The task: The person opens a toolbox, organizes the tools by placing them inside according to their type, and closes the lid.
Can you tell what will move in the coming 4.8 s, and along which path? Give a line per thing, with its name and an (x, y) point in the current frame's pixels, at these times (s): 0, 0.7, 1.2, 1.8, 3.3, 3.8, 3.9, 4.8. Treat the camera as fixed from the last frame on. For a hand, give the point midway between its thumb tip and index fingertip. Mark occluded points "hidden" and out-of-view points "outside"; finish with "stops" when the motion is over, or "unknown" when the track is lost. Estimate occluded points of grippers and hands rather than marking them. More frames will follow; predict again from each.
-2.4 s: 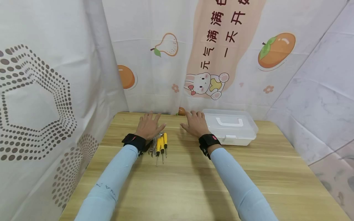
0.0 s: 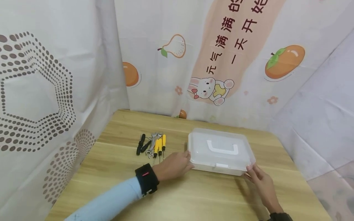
white plastic toolbox with clear lid: (220, 152) (216, 157) stops
right hand: (256, 167) (252, 174) (247, 177) (222, 183) (226, 180) (225, 186) (224, 189) (216, 189)

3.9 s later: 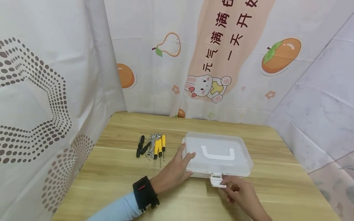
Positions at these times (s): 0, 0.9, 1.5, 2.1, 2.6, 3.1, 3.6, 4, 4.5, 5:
left hand: (197, 164) (192, 159) (191, 159) (189, 159) (190, 164) (189, 164) (191, 169) stops
right hand: (226, 187) (218, 187) (248, 173) (247, 169) (255, 162) (256, 137) (253, 131) (249, 128) (241, 141) (239, 144)

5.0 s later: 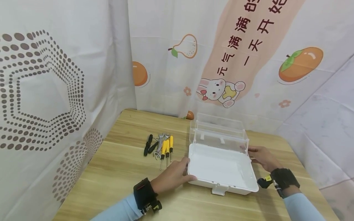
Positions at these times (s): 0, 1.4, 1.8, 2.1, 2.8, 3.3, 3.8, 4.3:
yellow-handled screwdriver: (163, 152) (165, 151) (167, 151) (166, 151) (164, 141) (172, 141) (177, 142) (186, 146)
yellow-handled screwdriver: (168, 150) (168, 150) (173, 150) (180, 150) stops
yellow-handled screwdriver: (171, 146) (171, 146) (180, 147) (185, 148) stops
left hand: (197, 175) (165, 168) (163, 166) (159, 161) (157, 151) (164, 150) (169, 151) (177, 153)
right hand: (248, 152) (257, 174) (258, 175) (258, 175) (259, 178) stops

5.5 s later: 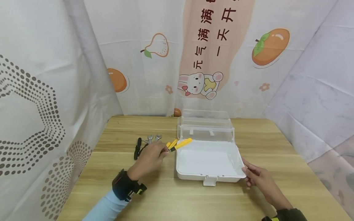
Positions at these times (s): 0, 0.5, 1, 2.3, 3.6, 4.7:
yellow-handled screwdriver: (179, 145) (182, 147) (186, 148) (196, 153) (202, 165) (199, 171)
left hand: (171, 155) (172, 154) (175, 154) (186, 158) (191, 167) (193, 171)

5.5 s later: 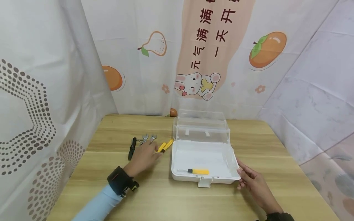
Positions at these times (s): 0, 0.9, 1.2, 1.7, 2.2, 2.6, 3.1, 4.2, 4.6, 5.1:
yellow-handled screwdriver: (160, 149) (155, 152) (154, 153) (152, 152) (153, 150) (156, 145) (159, 142) (167, 144) (169, 145) (173, 146)
left hand: (163, 156) (149, 163) (148, 163) (148, 162) (147, 161) (151, 155) (153, 152) (161, 152) (163, 153) (166, 154)

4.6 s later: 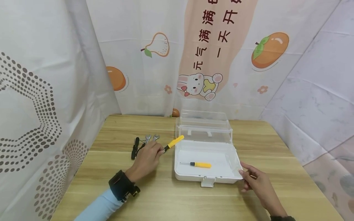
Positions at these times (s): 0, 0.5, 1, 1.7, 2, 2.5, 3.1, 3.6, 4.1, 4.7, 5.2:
yellow-handled screwdriver: (172, 144) (176, 145) (179, 147) (182, 146) (183, 147) (186, 148) (191, 150) (195, 152) (198, 154) (201, 158) (202, 161)
left hand: (166, 153) (169, 154) (171, 154) (174, 154) (176, 154) (179, 155) (184, 156) (187, 158) (190, 159) (191, 160) (193, 163)

